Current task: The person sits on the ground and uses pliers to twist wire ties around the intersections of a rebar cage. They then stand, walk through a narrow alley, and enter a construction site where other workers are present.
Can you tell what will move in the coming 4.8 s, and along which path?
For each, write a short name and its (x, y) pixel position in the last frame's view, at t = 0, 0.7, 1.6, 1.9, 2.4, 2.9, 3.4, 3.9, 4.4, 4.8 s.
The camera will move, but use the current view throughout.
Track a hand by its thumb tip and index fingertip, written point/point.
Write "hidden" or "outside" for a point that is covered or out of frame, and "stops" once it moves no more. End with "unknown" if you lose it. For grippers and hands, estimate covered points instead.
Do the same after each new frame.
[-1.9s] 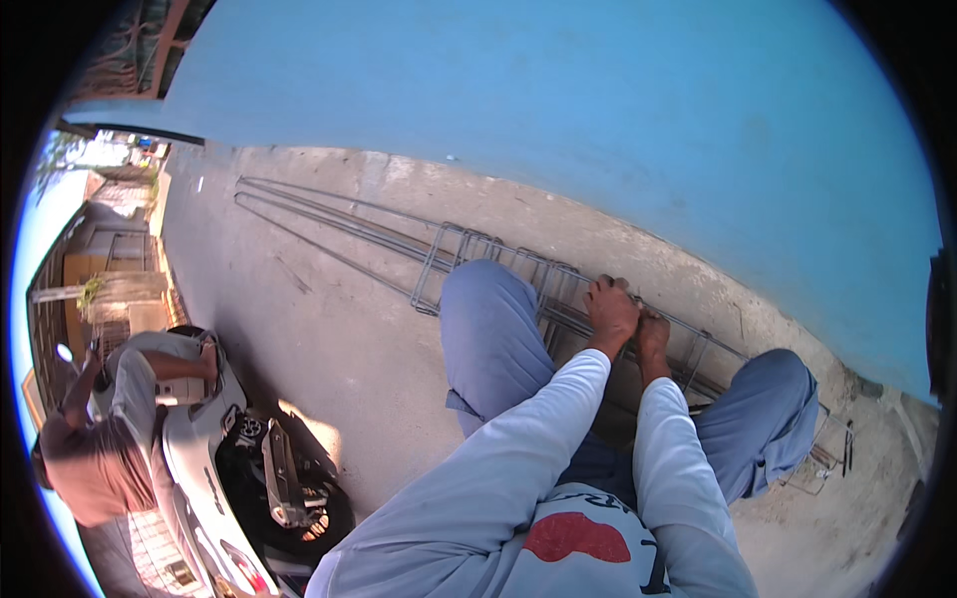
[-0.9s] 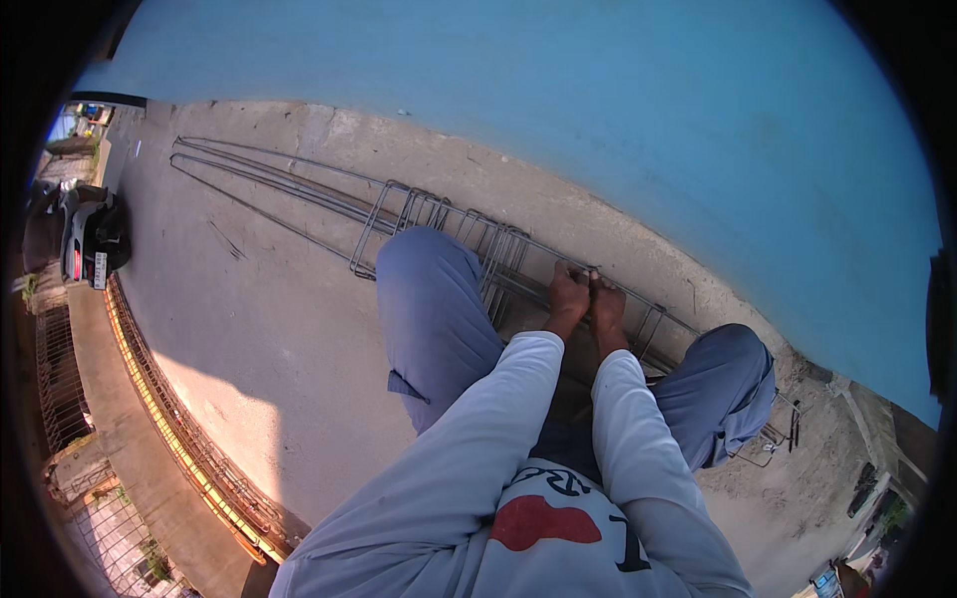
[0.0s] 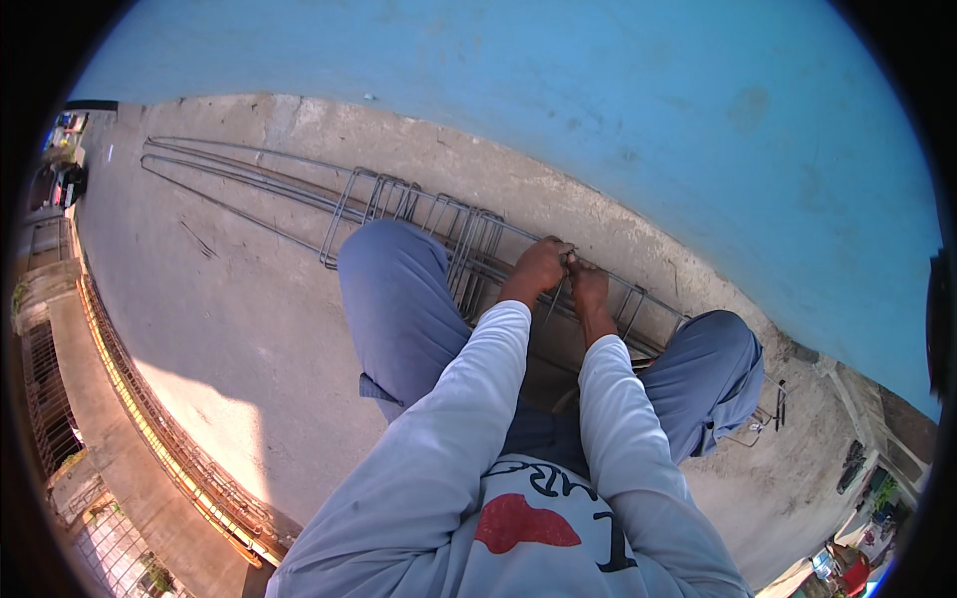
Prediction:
pliers with red and black handles: hidden (621, 367) (621, 367) (621, 367) (621, 367) (639, 370) (656, 373) (673, 376) hidden hidden
left hand: (565, 268)/(570, 247) (564, 267)/(572, 248) (569, 257)/(566, 251) (569, 258)/(565, 252) (562, 272)/(552, 258) (559, 272)/(541, 256) (543, 260)/(531, 259) (541, 259)/(534, 258) (556, 278)/(537, 263) (554, 310)/(525, 295)
right hand: (569, 257)/(568, 269) (584, 242)/(588, 241) (591, 257)/(596, 260) (574, 246)/(574, 254) (658, 230)/(652, 234) (736, 361)/(737, 358) (707, 393)/(707, 392) (651, 378)/(675, 380) (645, 387)/(655, 384) (661, 397)/(669, 390)

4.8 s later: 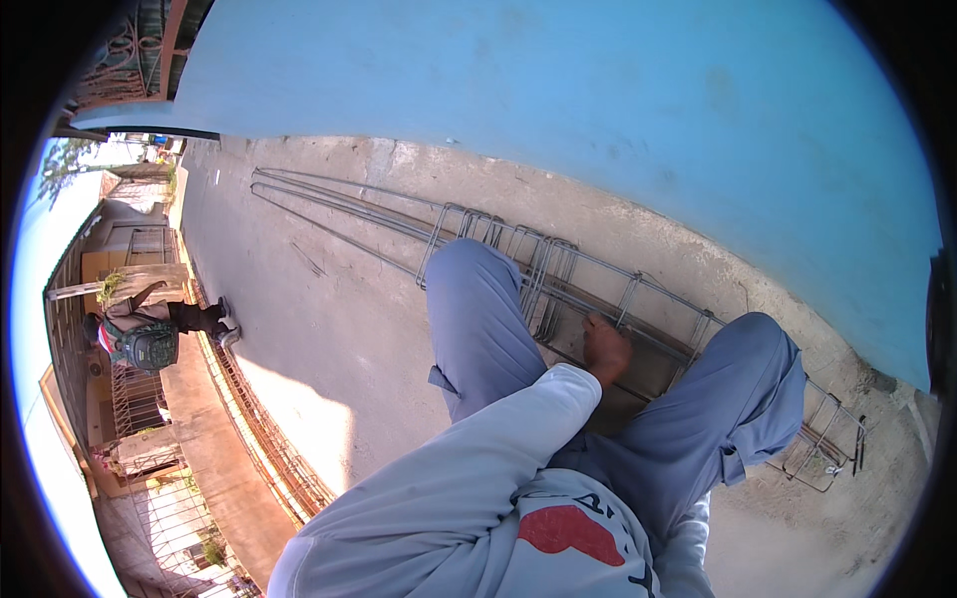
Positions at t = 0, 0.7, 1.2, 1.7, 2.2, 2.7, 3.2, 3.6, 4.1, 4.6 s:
pliers with red and black handles: hidden (720, 279) (640, 258) (638, 258) (642, 265) (645, 244) (667, 271) (659, 268) (667, 272) (668, 275)
left hand: (625, 334)/(598, 320) (611, 350)/(609, 350) (620, 346)/(618, 346) (625, 349)/(623, 345) (624, 346)/(621, 344) (625, 347)/(623, 348) (630, 330)/(614, 323) (629, 321)/(627, 310) stops
right hand: (732, 427)/(741, 420) (754, 309)/(746, 299) (663, 250)/(666, 252) (664, 256)/(666, 254) (666, 257)/(671, 256) (674, 252)/(678, 254) (699, 278)/(680, 266) (688, 278)/(673, 259) (678, 280)/(703, 289) (693, 285)/(705, 276)

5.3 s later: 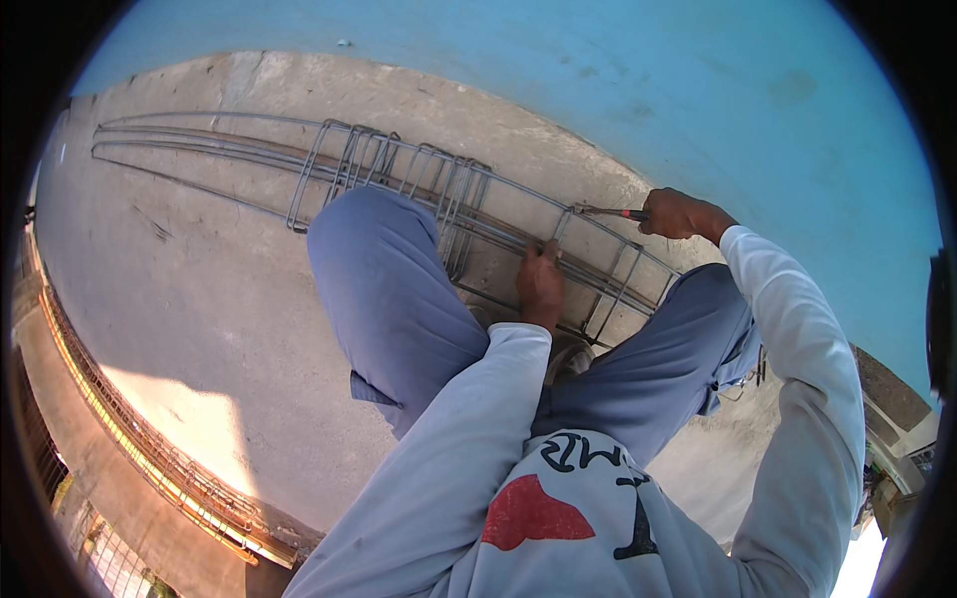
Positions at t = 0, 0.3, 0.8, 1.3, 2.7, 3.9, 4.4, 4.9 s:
pliers with red and black handles: (622, 212) (622, 216) (623, 210) (616, 194) (634, 193) (628, 203) (631, 211) (624, 217)
left hand: (554, 258)/(555, 244) (552, 260)/(555, 246) (553, 257)/(551, 254) (556, 256)/(553, 256) (628, 206)/(635, 181) (636, 195)/(638, 154) (642, 220)/(642, 207) (556, 181)/(550, 191)
right hand: (645, 228)/(661, 227) (639, 227)/(654, 224) (626, 207)/(648, 223) (637, 191)/(629, 176) (652, 208)/(652, 179) (655, 205)/(664, 203) (657, 221)/(659, 207) (639, 235)/(649, 244)

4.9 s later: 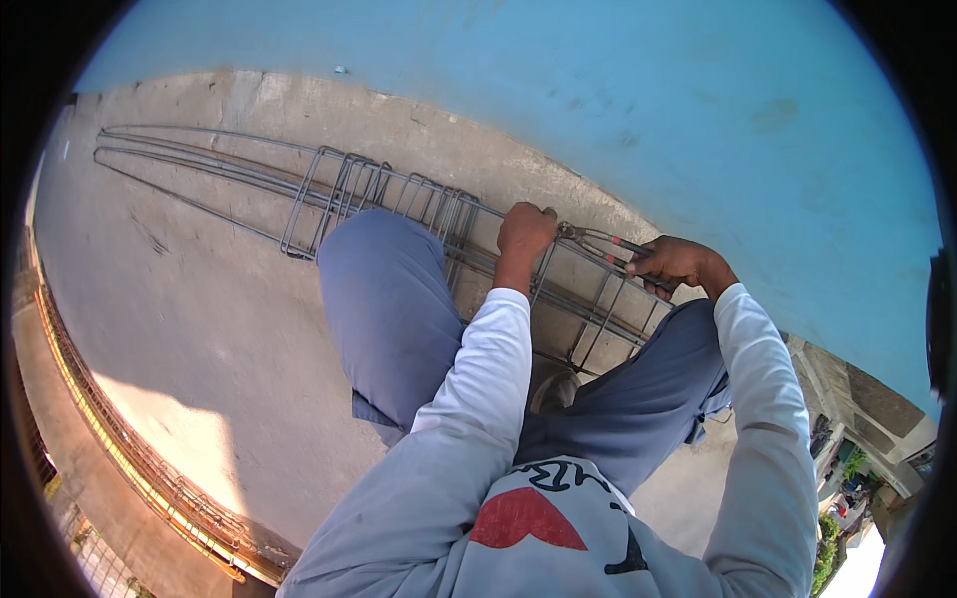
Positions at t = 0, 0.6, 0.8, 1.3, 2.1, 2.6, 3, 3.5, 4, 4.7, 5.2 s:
pliers with red and black handles: (613, 250) (633, 246) (647, 247) (644, 258) (638, 264) stops
thin tie wire: (559, 229) (596, 234) (609, 253) (630, 263) (683, 262) (672, 253) (634, 238) (610, 224) (596, 219) hidden hidden
left hand: (549, 213)/(542, 223) (591, 225)/(593, 230) (614, 236)/(615, 241) (641, 248)/(636, 252) (698, 255)/(692, 254) (682, 248)/(675, 248) (643, 238)/(632, 229) (618, 206)/(609, 179) (587, 204)/(578, 188) (547, 198)/(537, 195) (510, 371)/(520, 344)
right hand: (628, 267)/(638, 276) (655, 269)/(655, 275) (664, 268)/(664, 273) (656, 276)/(656, 263) (695, 260)/(683, 265) (676, 259)/(668, 259) (705, 286)/(700, 284) (706, 327)/(699, 331) (611, 292)/(610, 297) (547, 201)/(540, 198) (563, 385)/(559, 378)

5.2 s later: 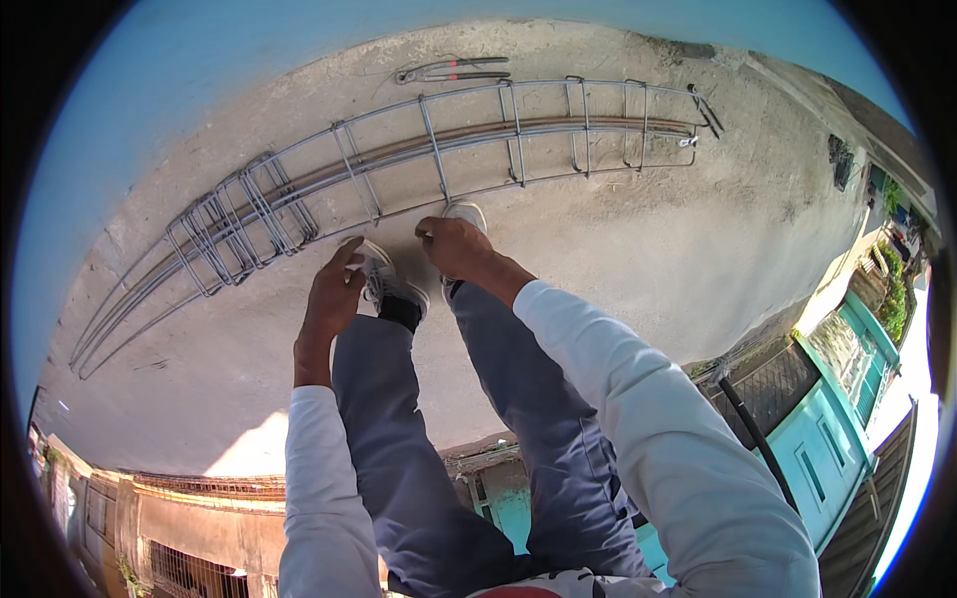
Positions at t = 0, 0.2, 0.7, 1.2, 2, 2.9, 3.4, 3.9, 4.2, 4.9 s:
left hand: (359, 270)/(358, 240) (327, 366)/(322, 348) (347, 490)/(348, 482) (354, 478)/(354, 465) (670, 408)/(678, 400) (834, 321)/(829, 311) (831, 298)/(833, 292) (885, 267)/(881, 259) (866, 273)/(865, 270) (886, 245)/(883, 241)
right hand: (426, 240)/(423, 234) (518, 293)/(514, 290) (555, 459)/(552, 451) (586, 470)/(582, 462) (670, 462)/(664, 457) (738, 412)/(734, 409) (828, 359)/(825, 355) (799, 371)/(795, 367) (828, 343)/(826, 340) (854, 318)/(851, 315)

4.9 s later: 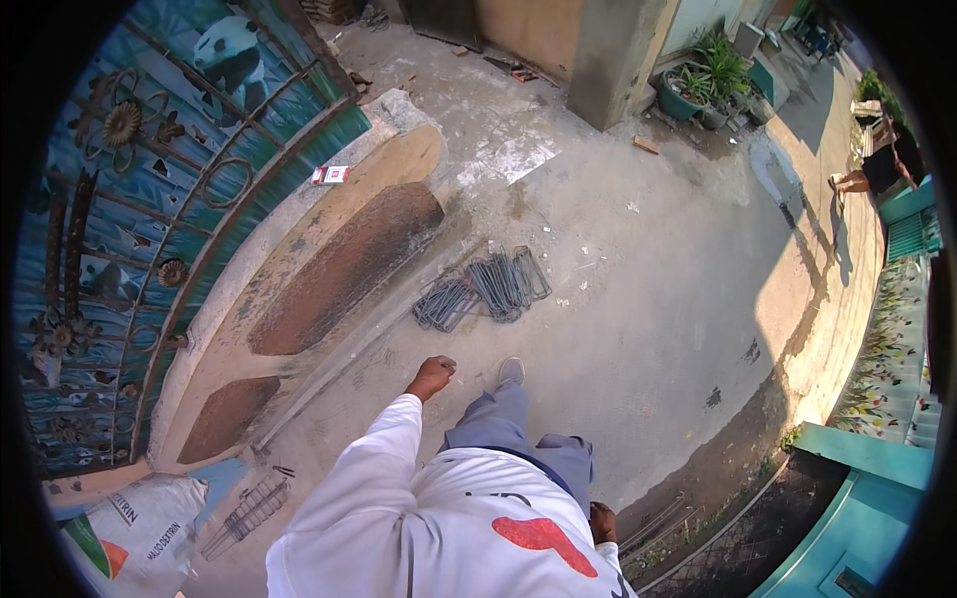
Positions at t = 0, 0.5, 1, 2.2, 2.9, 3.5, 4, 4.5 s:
left hand: (454, 368)/(455, 366) (495, 323)/(494, 322) (539, 351)/(538, 354) (508, 445)/(504, 440) (525, 418)/(524, 415) (500, 470)/(499, 467) (526, 472)/(523, 474) (443, 476)/(443, 476)
right hand: (592, 502)/(590, 498) (683, 391)/(677, 393) (724, 259)/(719, 260) (571, 269)/(569, 274) (608, 239)/(606, 244) (498, 286)/(499, 289) (453, 319)/(458, 320) (377, 322)/(382, 323)

